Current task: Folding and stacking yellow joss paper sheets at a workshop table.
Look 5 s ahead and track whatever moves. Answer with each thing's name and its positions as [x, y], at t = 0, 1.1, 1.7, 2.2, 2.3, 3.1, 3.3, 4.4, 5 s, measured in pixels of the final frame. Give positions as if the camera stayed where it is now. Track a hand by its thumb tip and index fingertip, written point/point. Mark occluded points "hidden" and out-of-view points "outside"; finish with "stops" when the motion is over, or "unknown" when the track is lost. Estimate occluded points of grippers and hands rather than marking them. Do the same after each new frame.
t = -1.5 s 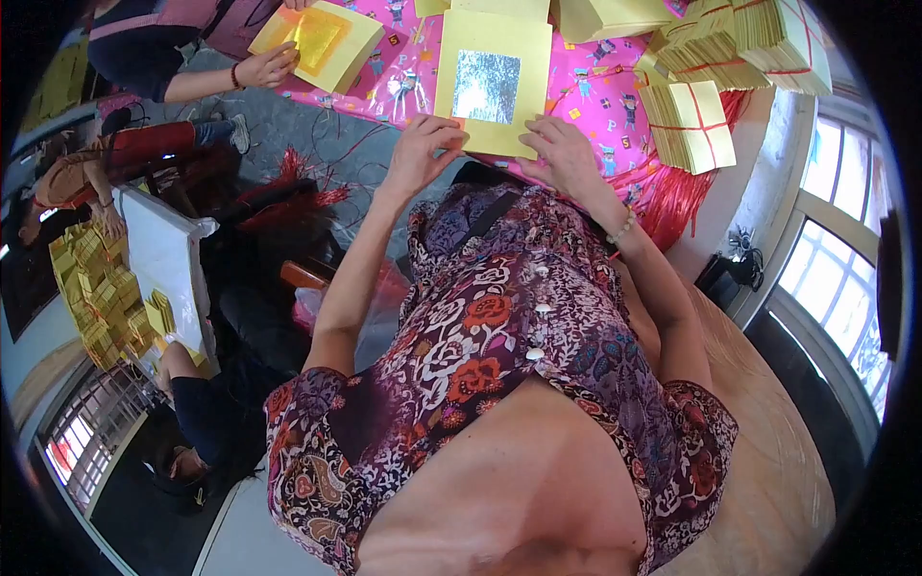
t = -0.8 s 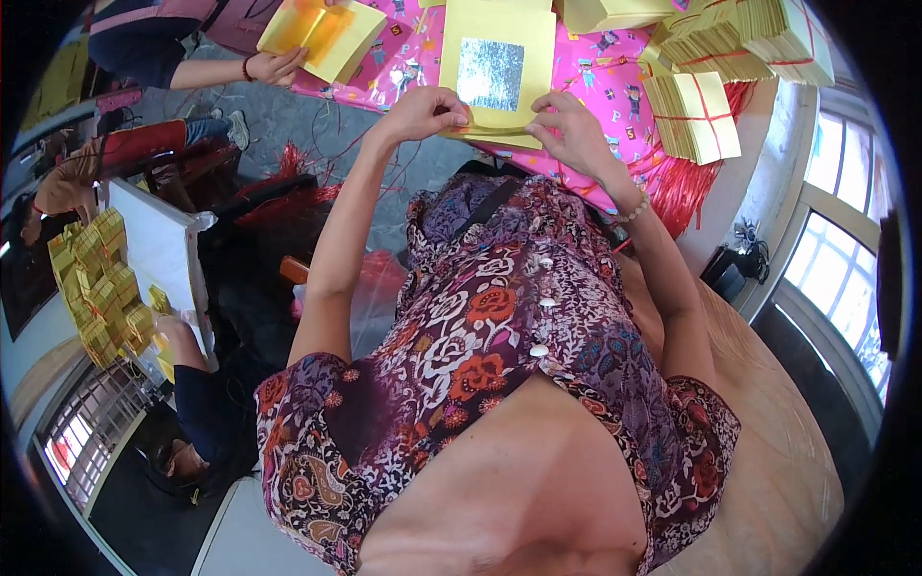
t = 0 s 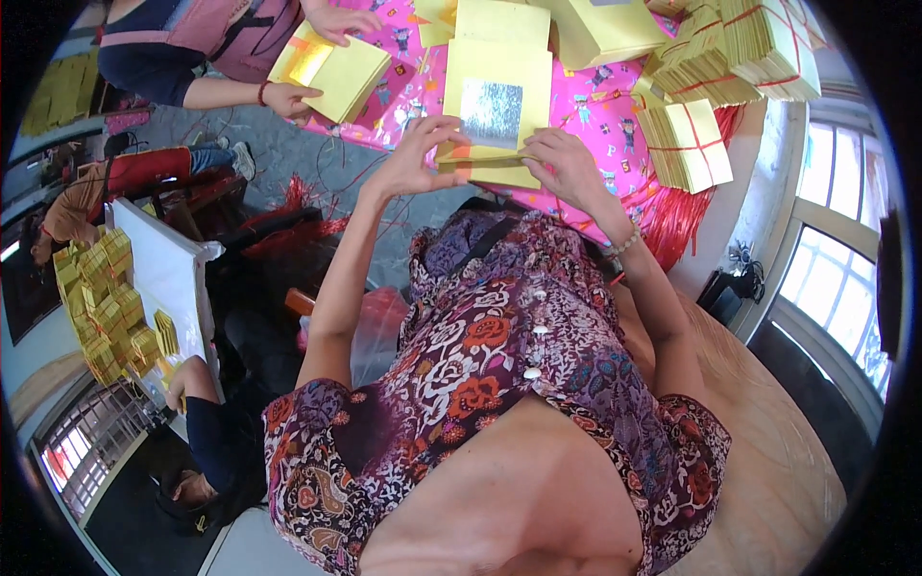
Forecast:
yellow joss paper sheets with silver foil: [496, 108] [493, 88] [483, 105] [480, 111] [479, 112] [482, 105] [479, 98] [485, 95] [490, 92]
left hand: [464, 173]/[464, 143] [457, 107]/[432, 78] [446, 123]/[425, 100] [443, 130]/[422, 107] [442, 129]/[423, 106] [448, 122]/[444, 110] [454, 120]/[457, 111] [487, 129]/[464, 106] [492, 123]/[467, 101]
right hand: [530, 163]/[529, 152] [530, 115]/[542, 118] [523, 129]/[534, 128] [521, 132]/[535, 136] [520, 134]/[536, 137] [516, 125]/[536, 127] [517, 117]/[542, 110] [516, 128]/[531, 128] [500, 128]/[541, 104]

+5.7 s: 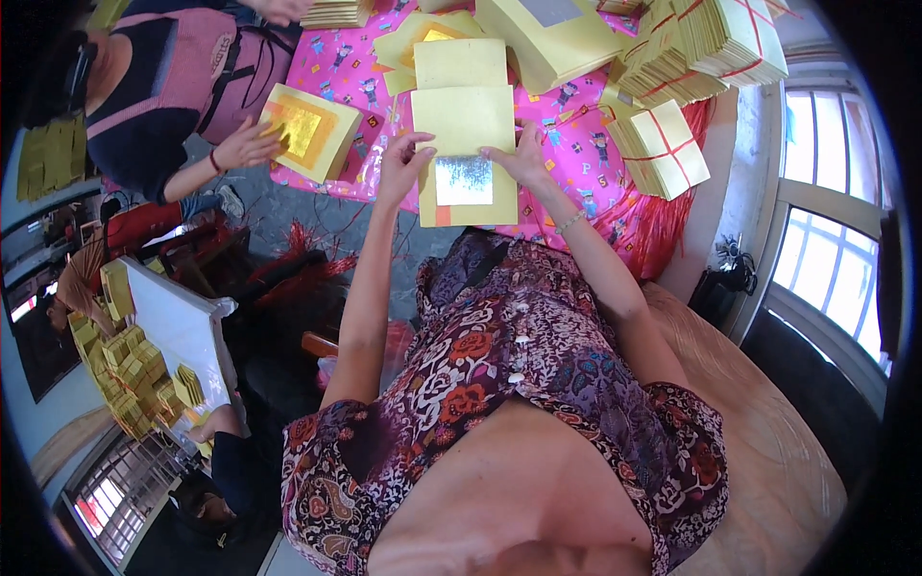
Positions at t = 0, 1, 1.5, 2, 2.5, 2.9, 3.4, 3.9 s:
yellow joss paper sheets with silver foil: [464, 120] [468, 117] [483, 113] [510, 102] [603, 169] [575, 175] [580, 171] [582, 185]
yellow joss paper sheets with silver foil: [467, 187] [467, 187] [467, 187] [467, 187] [467, 187] [467, 187] [467, 187] [460, 162]
left hand: [431, 151]/[430, 138] [431, 137]/[419, 121] [438, 128]/[415, 127] [458, 120]/[441, 103] [561, 174]/[548, 153] [544, 182]/[529, 166] [577, 194]/[562, 182] [463, 209]/[461, 179]
right hand: [480, 152]/[517, 122] [489, 155]/[498, 117] [494, 140]/[503, 131] [546, 197]/[547, 180] [622, 210]/[624, 203] [616, 201]/[623, 188] [588, 198]/[590, 177] [515, 203]/[515, 173]

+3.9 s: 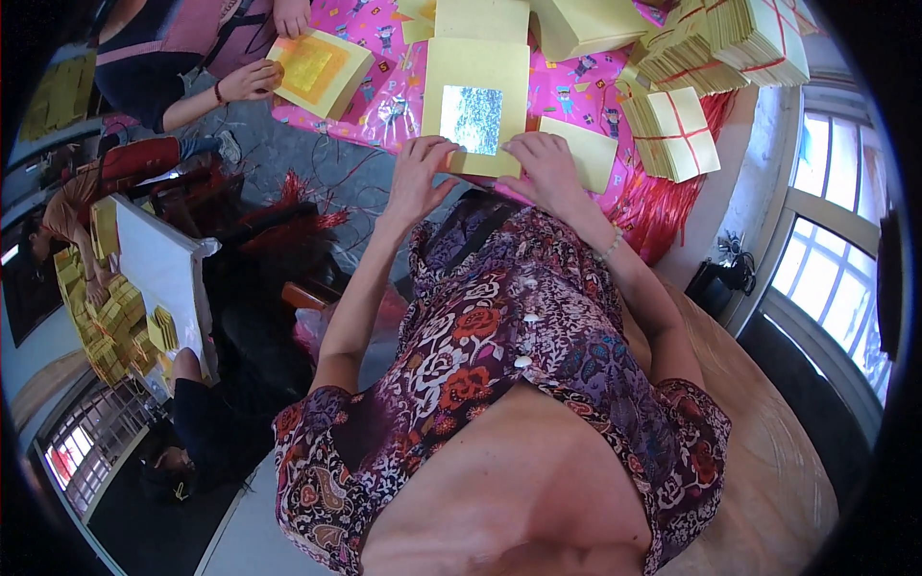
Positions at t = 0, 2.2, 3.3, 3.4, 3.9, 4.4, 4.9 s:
yellow joss paper sheets with silver foil: [475, 107] [463, 99] [461, 85] [459, 86] [466, 91] [469, 91] [476, 87]
left hand: [451, 176]/[454, 145] [429, 151]/[427, 113] [421, 117]/[406, 98] [421, 119]/[405, 99] [426, 120]/[407, 98] [431, 117]/[425, 110] [455, 112]/[446, 98]
right hand: [507, 175]/[510, 144] [497, 145]/[501, 142] [503, 116]/[522, 124] [504, 119]/[523, 126] [509, 120]/[529, 130] [509, 118]/[529, 127] [512, 106]/[535, 103]

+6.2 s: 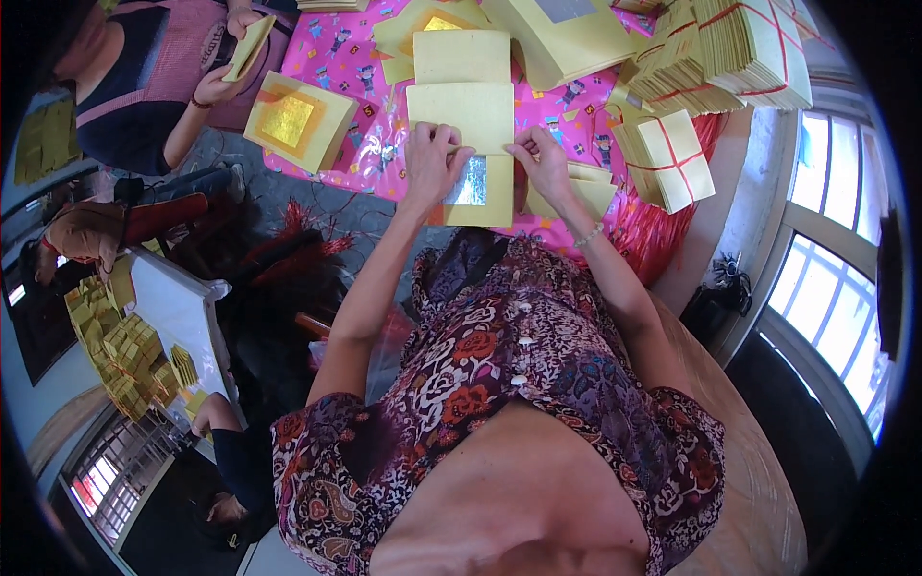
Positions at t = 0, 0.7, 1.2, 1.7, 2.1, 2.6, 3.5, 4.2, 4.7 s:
yellow joss paper sheets with silver foil: [462, 117] [446, 123] [447, 120] [453, 121] [458, 121] [457, 125] [596, 189] [581, 195] [581, 190]
left hand: [470, 152]/[453, 141] [472, 151]/[456, 140] [450, 149]/[440, 140] [425, 148]/[433, 145] [427, 149]/[435, 148] [418, 135]/[401, 123] [537, 173]/[525, 138] [522, 168]/[520, 146] [551, 205]/[557, 181]
right hand: [507, 151]/[519, 144] [492, 147]/[507, 135] [483, 153]/[487, 131] [495, 156]/[495, 139] [509, 156]/[512, 144] [487, 153]/[489, 127] [598, 179]/[603, 167] [579, 194]/[587, 186] [580, 194]/[588, 188]

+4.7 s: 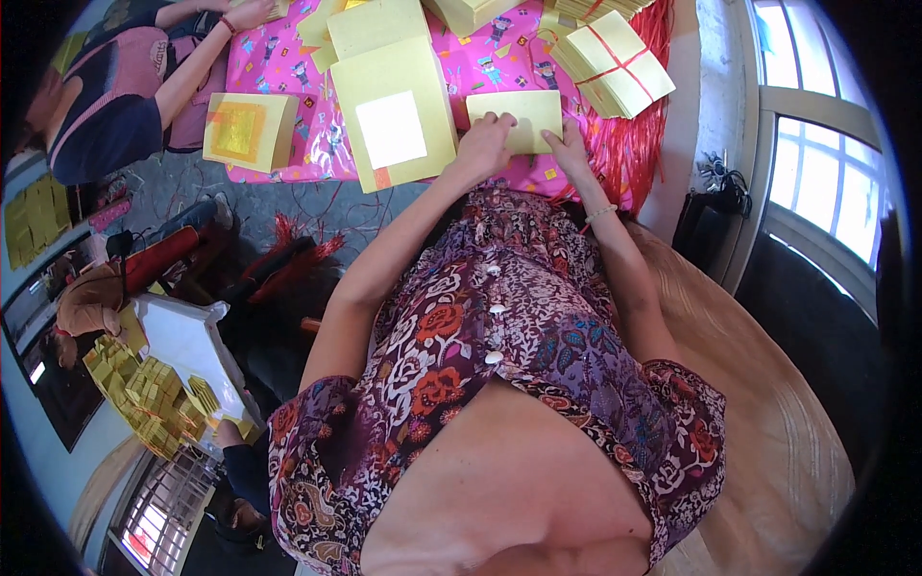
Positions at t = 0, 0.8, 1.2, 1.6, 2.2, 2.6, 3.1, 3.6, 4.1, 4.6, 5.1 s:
yellow joss paper sheets with silver foil: [393, 114] [393, 114] [393, 114] [393, 114] [393, 114] [402, 106] [410, 101] [411, 98] [413, 97] [410, 90] [406, 83]
left hand: [509, 147]/[510, 121] [506, 143]/[518, 127] [506, 145]/[514, 126] [510, 143]/[512, 123] [432, 171]/[428, 144] [417, 176]/[416, 143] [421, 160]/[417, 153] [417, 147]/[416, 144] [419, 166]/[417, 138] [380, 113]/[379, 103] [383, 115]/[369, 98]
right hand: [541, 130]/[548, 121] [539, 136]/[552, 122] [522, 146]/[533, 109] [522, 144]/[532, 109] [509, 130]/[507, 103] [466, 166]/[459, 138] [473, 141]/[477, 136] [471, 132]/[476, 127] [473, 126]/[477, 117] [470, 141]/[465, 96] [459, 87]/[475, 86]

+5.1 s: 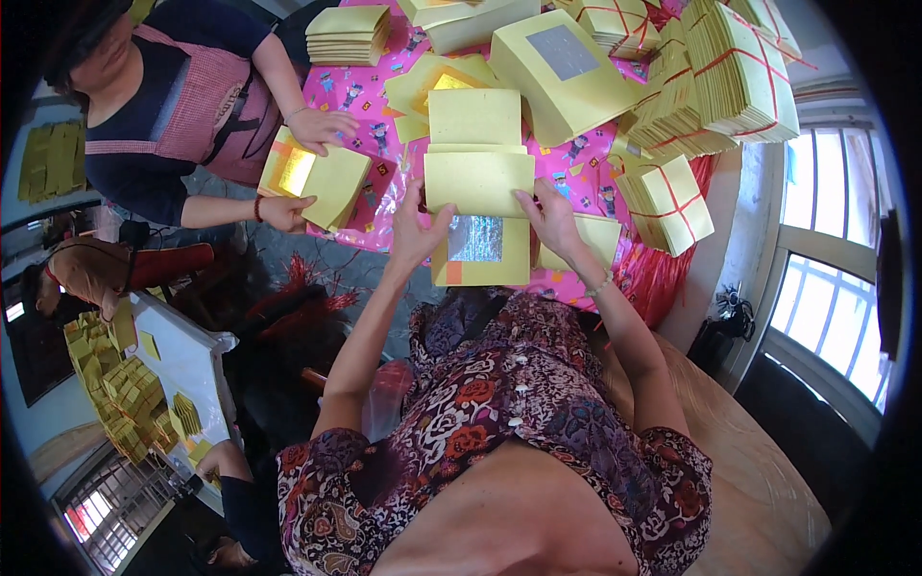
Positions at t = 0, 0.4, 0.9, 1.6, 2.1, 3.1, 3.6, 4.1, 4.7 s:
left hand: [449, 205]/[439, 184] [447, 204]/[427, 178] [445, 208]/[422, 181] [450, 205]/[436, 180] [457, 204]/[442, 182] [480, 199]/[467, 175] [483, 208]/[469, 181] [478, 208]/[465, 181] [452, 207]/[441, 185]
right hand: [519, 194]/[532, 196] [519, 199]/[533, 206] [519, 196]/[535, 206] [523, 195]/[539, 205] [520, 191]/[536, 199] [493, 202]/[508, 200] [510, 211]/[524, 208] [515, 204]/[527, 200] [491, 206]/[500, 192]

